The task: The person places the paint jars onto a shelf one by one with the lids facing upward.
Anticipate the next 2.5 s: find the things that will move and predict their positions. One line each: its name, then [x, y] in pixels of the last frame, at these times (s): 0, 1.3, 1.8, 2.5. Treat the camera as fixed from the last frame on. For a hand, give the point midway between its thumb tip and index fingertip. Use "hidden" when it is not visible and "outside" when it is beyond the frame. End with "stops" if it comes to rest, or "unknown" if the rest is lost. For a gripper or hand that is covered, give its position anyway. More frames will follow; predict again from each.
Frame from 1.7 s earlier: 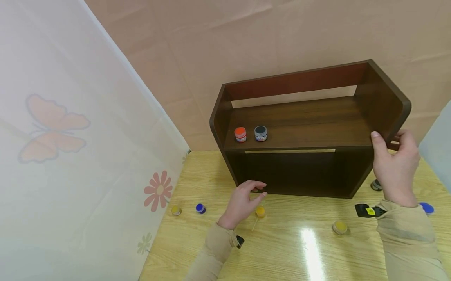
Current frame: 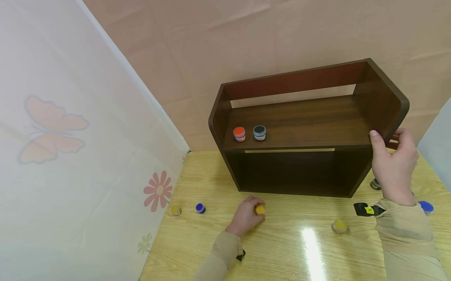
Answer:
bright yellow paint jar: [260, 210] [264, 208] [268, 200] [271, 191]
left hand: [270, 213] [273, 211] [278, 203] [281, 194]

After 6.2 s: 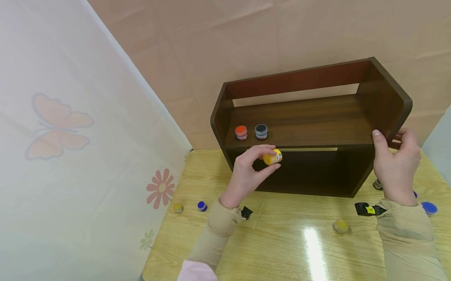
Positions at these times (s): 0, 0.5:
bright yellow paint jar: [273, 157] [275, 146]
left hand: [282, 162] [282, 148]

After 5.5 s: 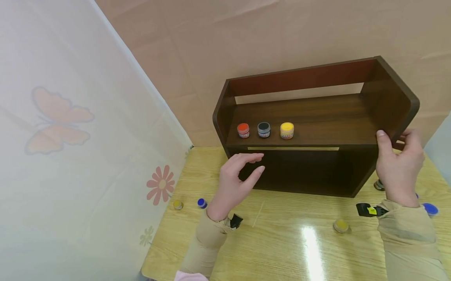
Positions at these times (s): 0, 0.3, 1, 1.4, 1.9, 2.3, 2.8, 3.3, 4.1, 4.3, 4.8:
blue paint jar: [202, 204] [202, 204] [202, 204] [202, 204] [202, 204] [202, 204] [202, 203] [203, 204] [216, 192] [216, 189] [220, 183]
left hand: [267, 163] [246, 166] [210, 177] [206, 190] [206, 200] [207, 202] [207, 204] [207, 204] [221, 193] [221, 189] [225, 182]

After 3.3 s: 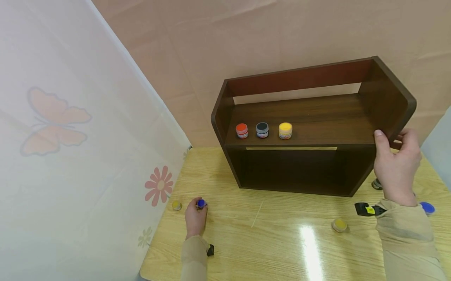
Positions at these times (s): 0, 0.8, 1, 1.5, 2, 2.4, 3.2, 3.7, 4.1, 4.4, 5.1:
blue paint jar: [202, 205] [215, 193] [215, 190] [219, 183] [223, 183] [225, 184] [235, 180] [249, 179] [260, 175] [268, 172] [285, 162]
left hand: [206, 204] [220, 193] [220, 189] [224, 182] [229, 184] [233, 183] [243, 180] [258, 180] [268, 178] [277, 176] [295, 165]

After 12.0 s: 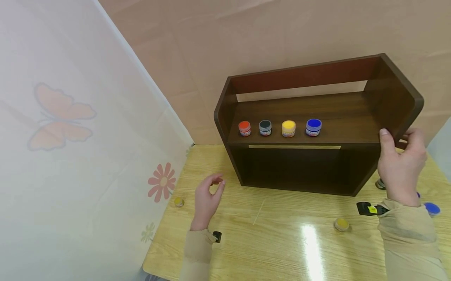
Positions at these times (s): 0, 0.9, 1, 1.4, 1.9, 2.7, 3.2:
left hand: [227, 180] [202, 184] [199, 184] [191, 190] [187, 201] [182, 202] [183, 201]

